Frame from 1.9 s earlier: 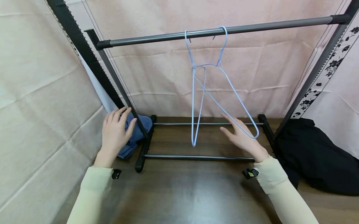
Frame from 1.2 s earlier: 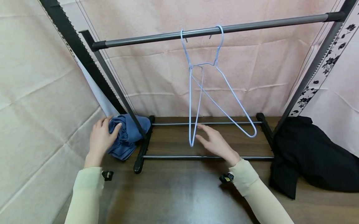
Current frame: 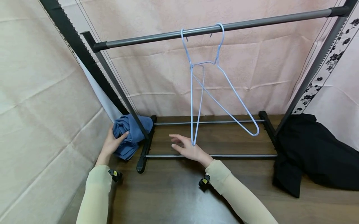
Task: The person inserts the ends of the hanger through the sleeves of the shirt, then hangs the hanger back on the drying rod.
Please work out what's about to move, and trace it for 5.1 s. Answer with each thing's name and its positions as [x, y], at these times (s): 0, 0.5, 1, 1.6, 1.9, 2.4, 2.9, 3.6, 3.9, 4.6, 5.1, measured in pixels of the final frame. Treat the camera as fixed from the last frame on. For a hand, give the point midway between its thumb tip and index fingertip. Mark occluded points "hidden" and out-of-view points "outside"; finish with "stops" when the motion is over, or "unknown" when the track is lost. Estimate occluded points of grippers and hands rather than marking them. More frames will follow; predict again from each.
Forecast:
blue button-up shirt: [131, 134] [131, 135] [129, 135] [129, 134] [128, 135] [127, 138] [126, 140] [120, 133] [112, 127] [115, 120] [131, 126]
left hand: [119, 127] [121, 130] [121, 134] [121, 136] [121, 137] [119, 141] [116, 140] [108, 135] [101, 131] [105, 132] [124, 138]
right hand: [169, 140] [149, 137] [143, 135] [142, 135] [142, 137] [137, 138] [133, 139] [124, 134] [120, 130] [124, 134] [143, 139]

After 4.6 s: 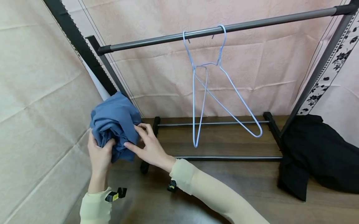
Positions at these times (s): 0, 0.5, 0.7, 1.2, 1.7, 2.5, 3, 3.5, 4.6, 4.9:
blue button-up shirt: [116, 123] [137, 128] [146, 129] [168, 133] [186, 142] [196, 160] stops
left hand: [109, 133] [128, 139] [138, 140] [162, 143] [180, 150] [197, 161] [194, 169] [187, 165] [180, 158] [178, 155]
right hand: [128, 135] [147, 140] [156, 140] [178, 142] [196, 151] [209, 159] [209, 162] [214, 154] [210, 152] [217, 146]

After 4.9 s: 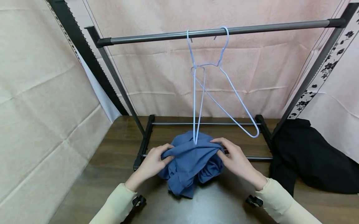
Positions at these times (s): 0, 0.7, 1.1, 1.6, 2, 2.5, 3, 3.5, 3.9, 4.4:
blue button-up shirt: [192, 162] [195, 154] [203, 153] [210, 152] [209, 152] [206, 149] [205, 148] [208, 149] [217, 142] [222, 137]
left hand: [174, 154] [171, 137] [185, 128] [193, 126] [187, 125] [172, 131] [175, 141] [174, 136] [162, 122] [134, 113]
right hand: [213, 146] [224, 139] [233, 136] [234, 139] [234, 142] [220, 143] [205, 156] [215, 150] [243, 139] [282, 131]

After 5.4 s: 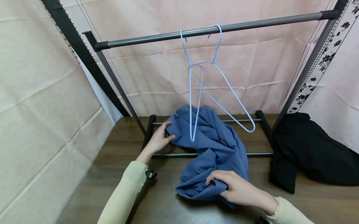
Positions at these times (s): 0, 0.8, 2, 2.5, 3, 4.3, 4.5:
blue button-up shirt: [213, 152] [213, 157] [211, 160] [204, 150] [205, 151] [206, 153] [208, 154]
left hand: [172, 128] [184, 150] outside [185, 184] [188, 172] [187, 180] [192, 165]
right hand: [210, 187] [207, 184] [203, 170] [219, 150] [215, 142] [213, 149] [211, 151]

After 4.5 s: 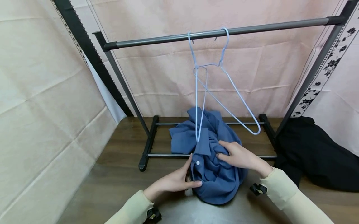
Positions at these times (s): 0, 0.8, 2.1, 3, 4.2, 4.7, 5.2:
blue button-up shirt: [212, 156] [209, 145] [207, 134] [207, 174] stops
left hand: [196, 167] [176, 140] [141, 112] [165, 155] [185, 154] [183, 166] [179, 150]
right hand: [215, 153] [234, 149] [288, 110] [262, 157] [222, 151] [218, 161] [226, 150]

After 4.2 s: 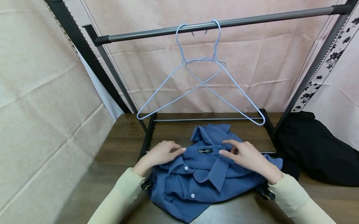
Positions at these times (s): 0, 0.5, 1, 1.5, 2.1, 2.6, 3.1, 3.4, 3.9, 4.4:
left hand: [183, 152] [181, 163] [177, 148] [177, 139] [175, 138] [173, 139] [171, 141] [174, 139] stops
right hand: [220, 148] [216, 158] [225, 147] [225, 136] [225, 134] [226, 134] [227, 135] [226, 135] [248, 116] [248, 101]

